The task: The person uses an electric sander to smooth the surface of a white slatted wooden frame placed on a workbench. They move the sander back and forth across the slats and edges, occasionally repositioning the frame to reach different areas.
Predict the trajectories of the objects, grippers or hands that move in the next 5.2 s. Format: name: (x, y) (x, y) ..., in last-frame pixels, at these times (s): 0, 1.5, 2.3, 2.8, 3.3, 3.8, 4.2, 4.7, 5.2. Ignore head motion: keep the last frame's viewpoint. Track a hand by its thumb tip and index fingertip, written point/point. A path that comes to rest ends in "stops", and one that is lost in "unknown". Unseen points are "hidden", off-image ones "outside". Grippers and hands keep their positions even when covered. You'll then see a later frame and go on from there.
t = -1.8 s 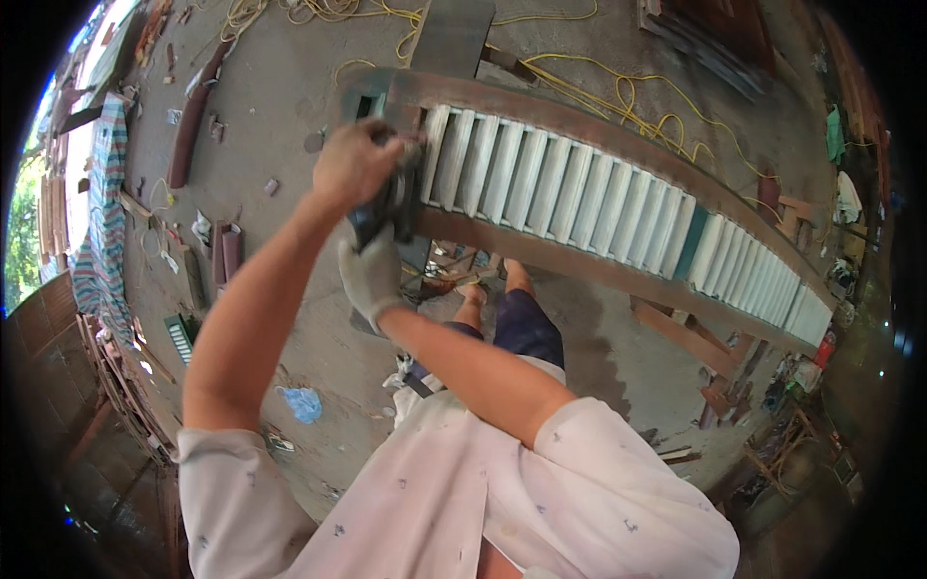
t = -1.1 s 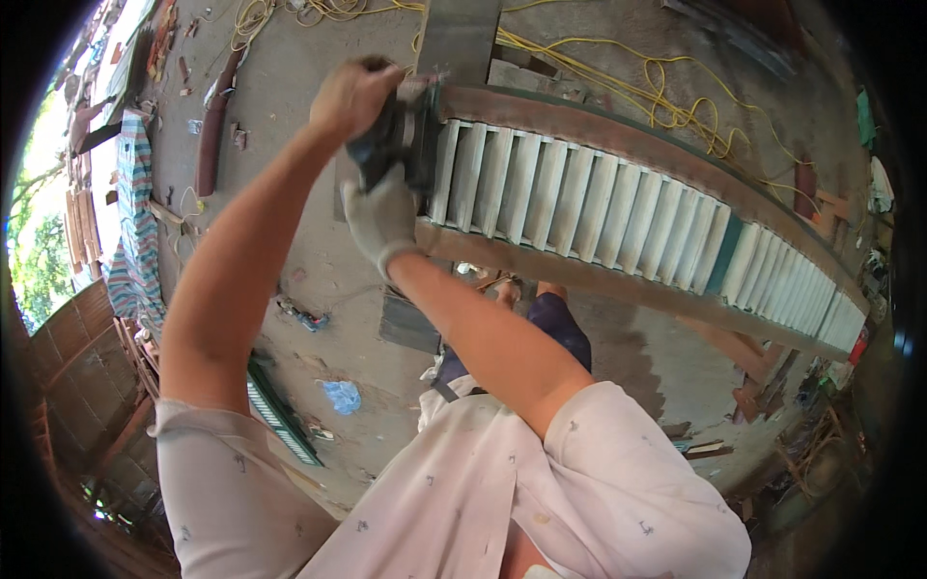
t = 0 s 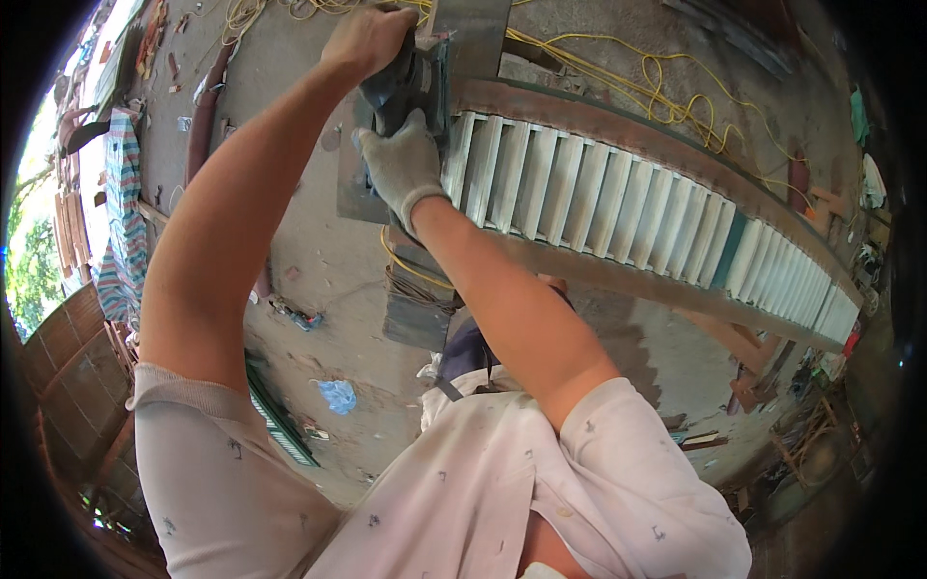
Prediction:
dark gray electric sander: (404, 87) (391, 165) (407, 222) (417, 249) (506, 291) (433, 267) (491, 278) (573, 295) (661, 320)
left hand: (401, 29)/(409, 22) (369, 105)/(365, 106) (406, 174)/(397, 176) (392, 195)/(386, 201) (473, 272)/(468, 272) (390, 238)/(388, 238) (474, 309)/(481, 249) (557, 328)/(584, 276) (649, 356)/(682, 305)
right hand: (362, 134)/(396, 128) (365, 222)/(385, 201) (378, 284)/(388, 261) (405, 313)/(407, 290) (547, 314)/(552, 300) (475, 282)/(477, 275) (528, 301)/(542, 289) (612, 324)/(615, 309) (690, 346)/(690, 333)

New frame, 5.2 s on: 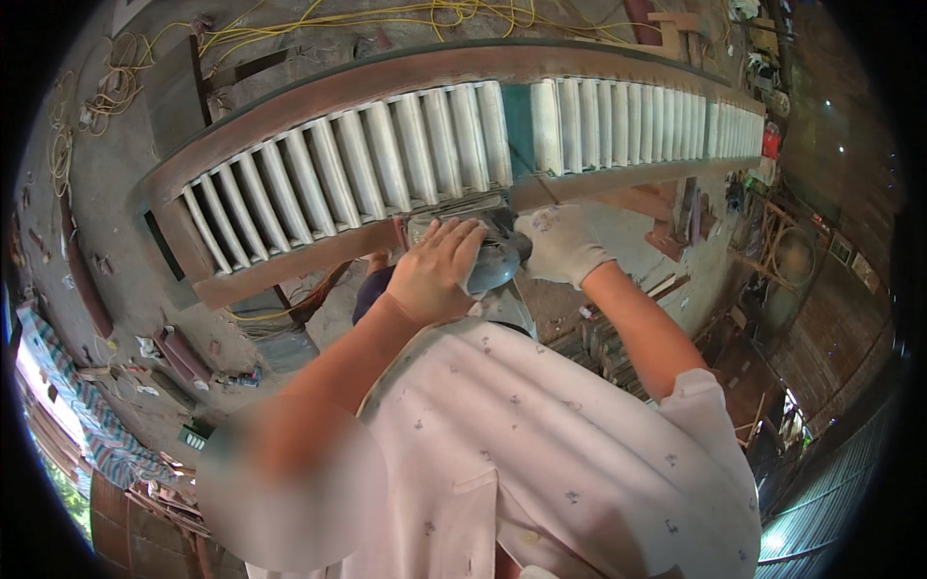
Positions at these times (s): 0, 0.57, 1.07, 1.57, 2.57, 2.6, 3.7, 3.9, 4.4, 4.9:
dark gray electric sander: (475, 246) (473, 245) (302, 294) (268, 307) (502, 232) (488, 228) (355, 276) (426, 254) (492, 231) (442, 233)
left hand: (475, 291)/(479, 226) (478, 290)/(476, 230) (309, 332)/(282, 286) (274, 335)/(247, 296) (511, 258)/(506, 225) (504, 260)/(499, 225) (363, 307)/(339, 255) (434, 283)/(416, 235) (411, 278)/(409, 232) (246, 308)/(213, 276)
right hand: (531, 253)/(528, 238) (529, 254)/(525, 242) (346, 300)/(350, 284) (306, 312)/(306, 296) (550, 239)/(547, 227) (543, 239)/(541, 227) (375, 280)/(369, 255) (453, 263)/(436, 228) (529, 241)/(510, 191) (483, 252)/(457, 196)

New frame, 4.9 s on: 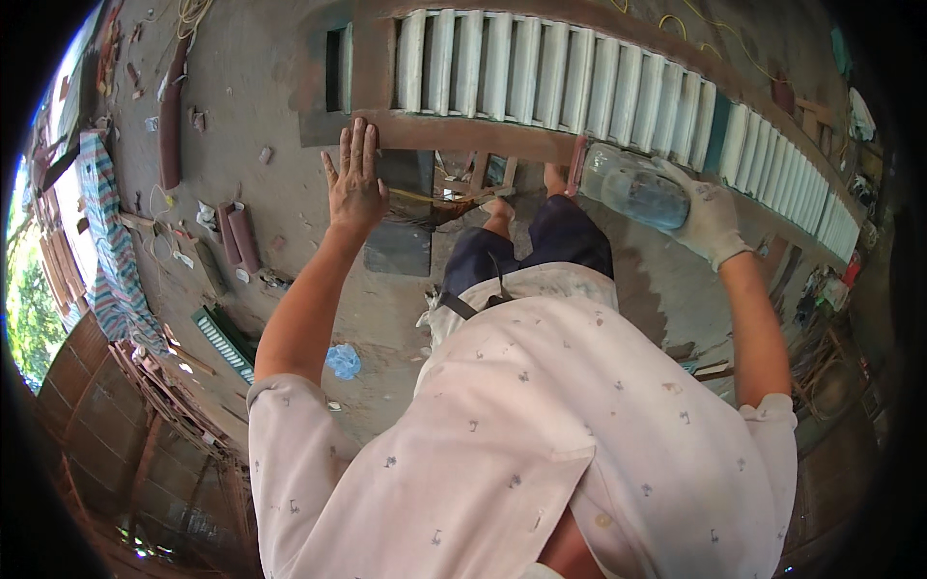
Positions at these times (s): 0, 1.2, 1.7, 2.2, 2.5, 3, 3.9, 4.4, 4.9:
dark gray electric sander: (633, 187) (640, 186) (411, 153) (559, 153) (639, 199) (503, 164) (581, 179) (716, 227) (743, 147)
left hand: (379, 180)/(370, 124) (416, 179)/(398, 128) (377, 158)/(360, 139) (553, 136)/(530, 122) (628, 172)/(607, 151) (512, 155)/(499, 145) (570, 163)/(567, 157) (671, 196)/(676, 164) (470, 64)/(439, 35)
right hand: (662, 220)/(660, 160) (656, 227)/(674, 159) (430, 179)/(434, 111) (545, 196)/(544, 129) (602, 199)/(609, 144) (512, 196)/(514, 149) (583, 200)/(580, 166) (712, 258)/(734, 230) (731, 160)/(763, 161)

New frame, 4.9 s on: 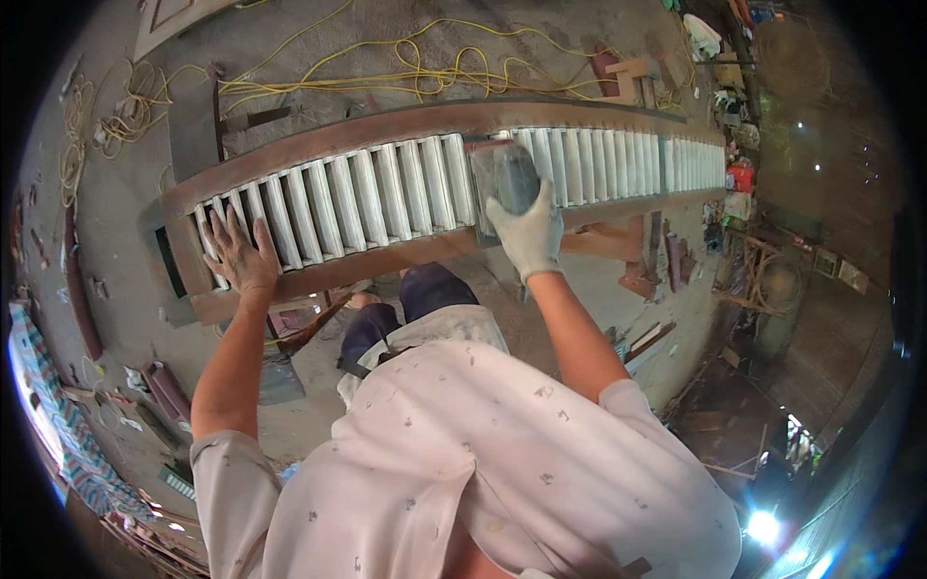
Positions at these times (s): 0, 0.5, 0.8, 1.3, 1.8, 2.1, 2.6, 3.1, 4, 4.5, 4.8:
dark gray electric sander: (505, 179) (511, 196) (503, 123) (512, 177) (517, 201) (510, 151) (513, 165) (517, 184) (517, 125) (510, 129) (515, 198)
right hand: (492, 202)/(537, 178) (499, 222)/(538, 192) (487, 135)/(527, 111) (499, 204)/(539, 173) (506, 228)/(545, 195) (496, 171)/(536, 140) (499, 191)/(543, 150) (506, 207)/(547, 174) (504, 141)/(552, 113) (495, 145)/(541, 115) (501, 221)/(547, 190)

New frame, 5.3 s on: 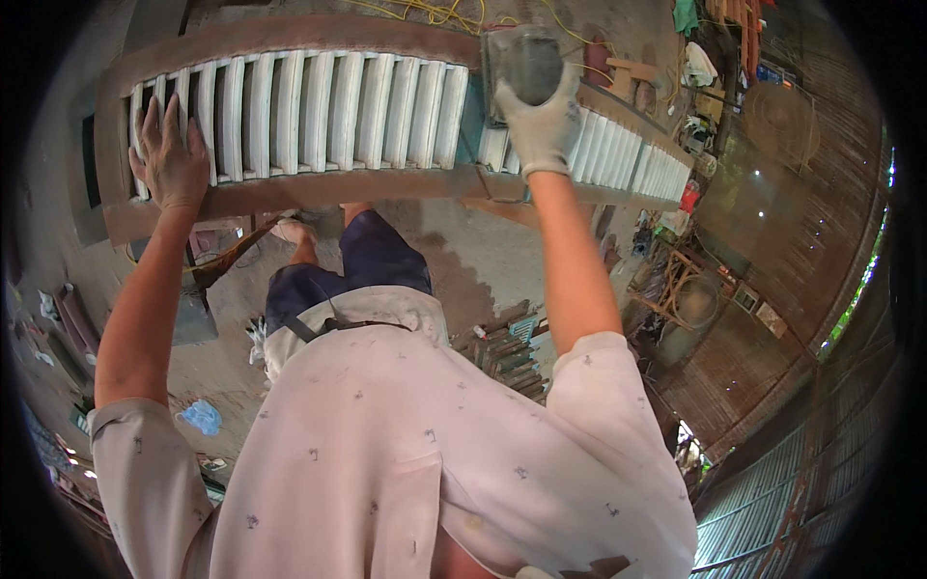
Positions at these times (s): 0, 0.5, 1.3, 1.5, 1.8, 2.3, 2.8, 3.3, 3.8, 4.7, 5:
dark gray electric sander: (524, 71) (515, 66) (517, 156) (508, 215) (485, 228) (491, 213) (501, 196) (509, 101) (512, 165) (531, 91) (526, 127)
right hand: (502, 90)/(567, 68) (493, 89)/(553, 57) (497, 187)/(554, 155) (496, 247)/(541, 212) (477, 267)/(514, 225) (465, 263)/(495, 215) (471, 236)/(508, 190) (475, 131)/(526, 98) (482, 211)/(522, 166) (501, 110)/(548, 76) (495, 139)/(545, 108)

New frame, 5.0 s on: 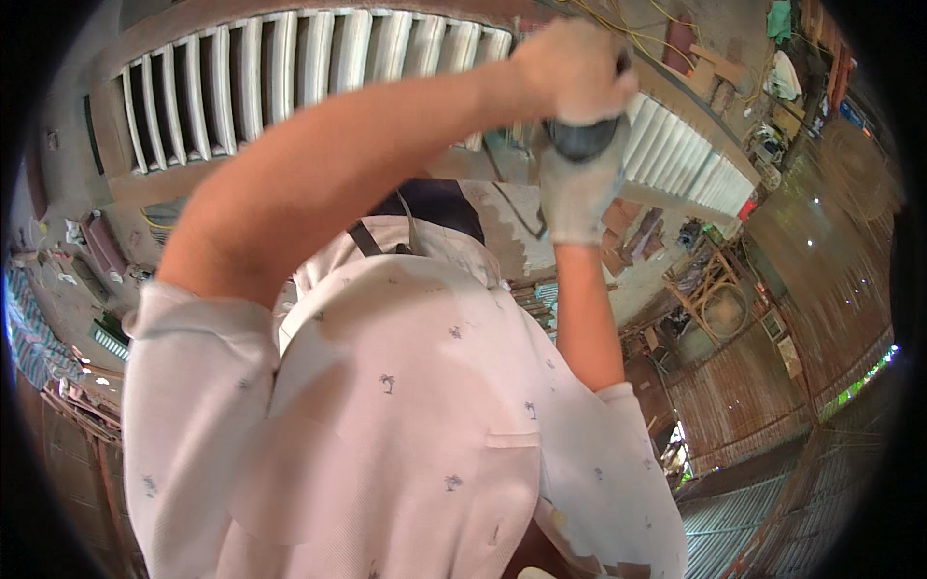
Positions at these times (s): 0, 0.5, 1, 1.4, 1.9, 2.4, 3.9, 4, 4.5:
dark gray electric sander: (577, 116) (573, 122) (580, 84) (587, 18) (593, 25) (588, 52) (588, 58) (597, 26) (589, 43)
left hand: (628, 81)/(607, 68) (625, 79)/(606, 74) (629, 39)/(608, 38) outside outside outside (636, 10)/(618, 6) outside outside
right hand: (534, 124)/(605, 97) (530, 130)/(602, 100) (535, 98)/(609, 68) (557, 19)/outside (546, 36)/(612, 3) (541, 57)/(618, 24) (543, 51)/(615, 25) (551, 32)/(612, 15) (550, 41)/(616, 17)

